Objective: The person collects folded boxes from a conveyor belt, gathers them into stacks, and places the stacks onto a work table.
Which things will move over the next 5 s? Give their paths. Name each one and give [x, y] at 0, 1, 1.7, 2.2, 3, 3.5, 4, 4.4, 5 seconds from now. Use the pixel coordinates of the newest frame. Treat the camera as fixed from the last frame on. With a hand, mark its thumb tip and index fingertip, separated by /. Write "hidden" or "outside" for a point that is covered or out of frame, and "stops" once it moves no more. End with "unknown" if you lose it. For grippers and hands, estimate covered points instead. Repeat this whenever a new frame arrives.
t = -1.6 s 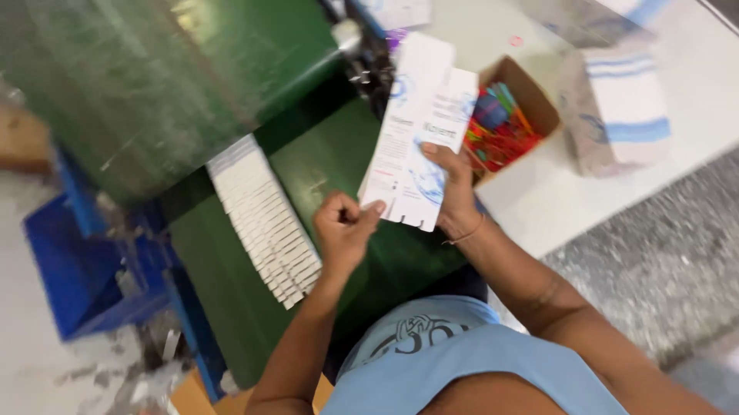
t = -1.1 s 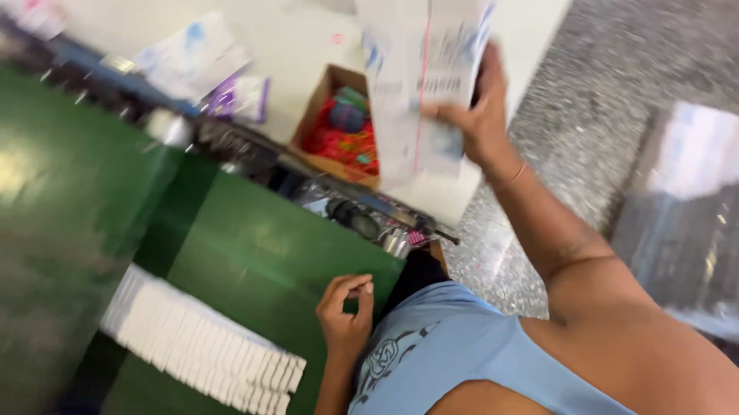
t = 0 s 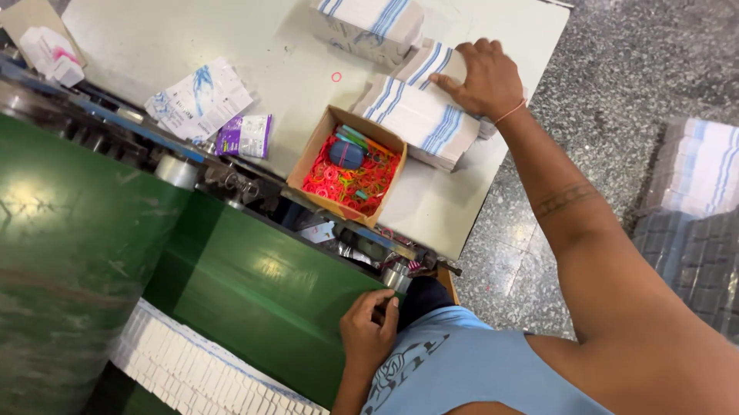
banded stack of folded white boxes: [453, 83] hidden [92, 312] stops
large stack of folded white boxes: [208, 371] outside [146, 403] [150, 399] [151, 404] [149, 411] outside outside outside
left hand: [396, 299]/[391, 292] outside/[212, 414] [164, 390]/[144, 376] [171, 390]/[152, 376] [173, 400]/[153, 381] [177, 410]/[157, 388] outside/[161, 393] outside/[166, 398] outside/[168, 407]
right hand: [432, 84]/[461, 52] [237, 410]/[219, 363] [160, 390]/[125, 360] [168, 389]/[133, 360] [173, 391]/[142, 367] [180, 396]/[150, 370] [184, 399]/[154, 373] [189, 405]/[157, 381] [194, 410]/[160, 377]

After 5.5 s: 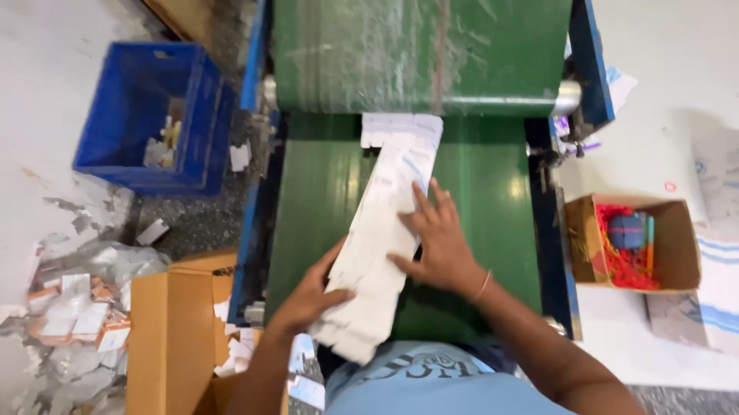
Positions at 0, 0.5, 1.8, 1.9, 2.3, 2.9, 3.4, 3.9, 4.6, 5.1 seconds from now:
large stack of folded white boxes: [379, 242] [495, 181] [504, 183] [504, 185] [502, 183] [497, 185] [515, 172] [512, 176] [509, 174] [485, 190]
few folded white boxes: [375, 130] [375, 130] [393, 129] [394, 120] [397, 112] [415, 208] hidden hidden hidden hidden
few folded white boxes: hidden hidden hidden hidden hidden [408, 129] [408, 129] [407, 130] [398, 143] hidden
left hand: [358, 289]/[350, 235] [461, 264]/[476, 178] [387, 142]/[386, 143] [391, 117]/[386, 122] [390, 102]/[384, 103] [423, 257]/[413, 220] [493, 251]/[499, 161] [395, 157]/[392, 152] [383, 170]/[373, 156] [475, 256]/[466, 172]
right hand: [392, 253]/[402, 212] [492, 247]/[520, 167] [494, 202]/[544, 139] [493, 203]/[542, 139] [493, 203]/[539, 139] [474, 202]/[520, 145] [508, 241]/[528, 163] [494, 196]/[548, 131] [492, 194]/[545, 131] [484, 269]/[503, 192]

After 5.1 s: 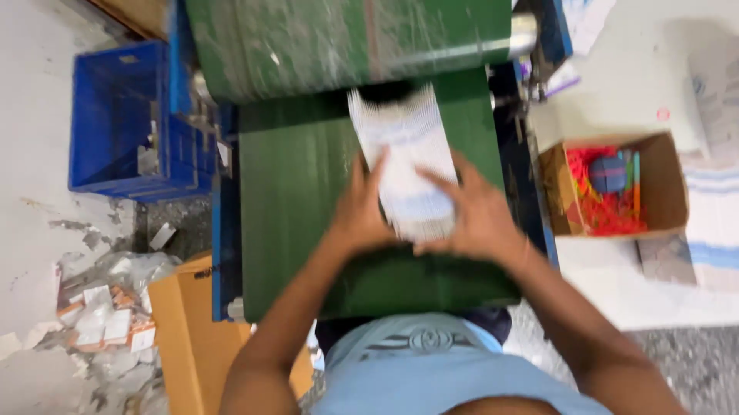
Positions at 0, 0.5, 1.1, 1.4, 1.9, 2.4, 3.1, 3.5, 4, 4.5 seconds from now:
large stack of folded white boxes: [406, 161] [413, 144] [430, 182] [477, 232] [675, 300] [639, 286] [547, 257] [530, 280] [541, 262] [545, 237]
red rubber band: hidden hidden hidden hidden hidden [584, 185] hidden hidden [548, 264] [546, 227]
left hand: [413, 230]/[384, 146] [420, 222]/[387, 126] [401, 179]/[378, 150] [468, 223]/[464, 199] [577, 195]/[579, 192] [586, 201]/[578, 195] [514, 234]/[527, 225] [456, 187]/[461, 188] [520, 224]/[555, 173] [516, 258]/[552, 233]
right hand: [415, 245]/[420, 162] [406, 208]/[430, 123] [460, 198]/[462, 130] [495, 260]/[496, 206] [658, 333]/[643, 284] [635, 321]/[618, 275] [572, 292]/[539, 247] [570, 330]/[533, 259] [544, 301]/[550, 224] [545, 259]/[548, 215]

